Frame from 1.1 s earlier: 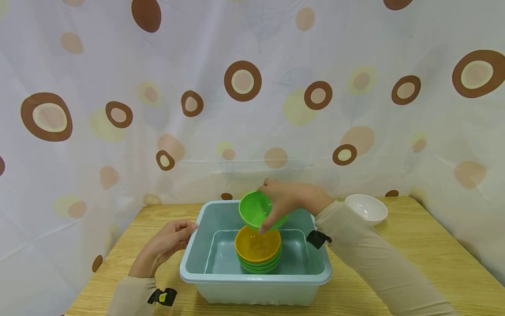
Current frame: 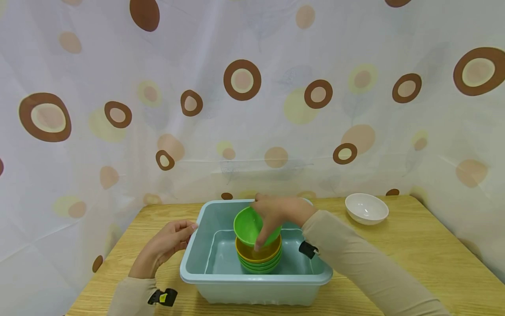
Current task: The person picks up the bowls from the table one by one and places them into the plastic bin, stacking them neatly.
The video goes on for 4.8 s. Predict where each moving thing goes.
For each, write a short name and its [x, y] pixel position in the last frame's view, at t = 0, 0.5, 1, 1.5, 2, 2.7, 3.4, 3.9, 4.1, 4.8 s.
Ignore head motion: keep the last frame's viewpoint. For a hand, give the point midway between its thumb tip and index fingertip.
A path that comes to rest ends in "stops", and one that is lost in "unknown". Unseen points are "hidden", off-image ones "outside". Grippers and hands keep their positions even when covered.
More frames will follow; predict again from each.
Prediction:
green bowl: [257, 226] [257, 232] [257, 236] stops
right hand: [258, 225] [257, 228] [257, 232] [257, 236] [258, 237] [258, 236] [258, 211] [275, 184] [285, 176] [321, 167]

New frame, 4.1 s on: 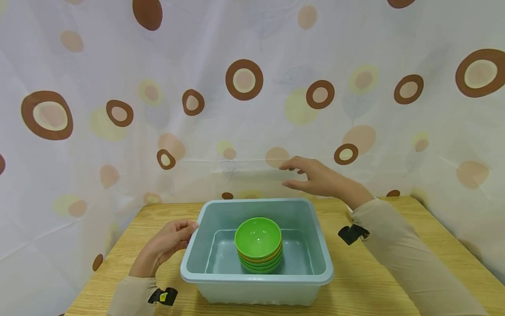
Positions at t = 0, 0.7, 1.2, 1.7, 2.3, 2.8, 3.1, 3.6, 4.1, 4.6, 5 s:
white bowl: [367, 209] [367, 209] [367, 209] [367, 209] [365, 209] [366, 209] [366, 210] [363, 209] [358, 208] [349, 201] [343, 195]
right hand: [286, 176] [322, 168] [342, 172] [355, 187] [362, 201] [362, 205] [363, 207] [359, 206] [354, 204] [349, 196] [343, 190]

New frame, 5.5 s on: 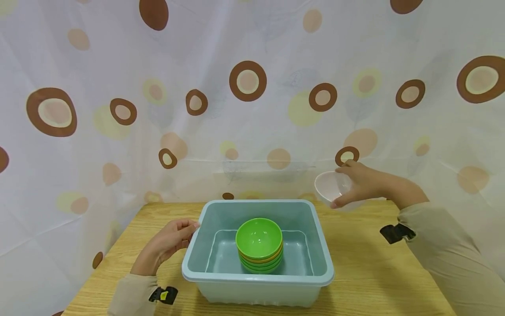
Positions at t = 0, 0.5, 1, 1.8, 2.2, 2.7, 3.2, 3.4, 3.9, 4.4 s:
white bowl: [339, 190] [313, 188] [286, 193] [261, 212] [257, 222] [257, 230] [259, 235] stops
right hand: [335, 187] [312, 187] [285, 191] [260, 209] [256, 219] [255, 227] [257, 233] stops

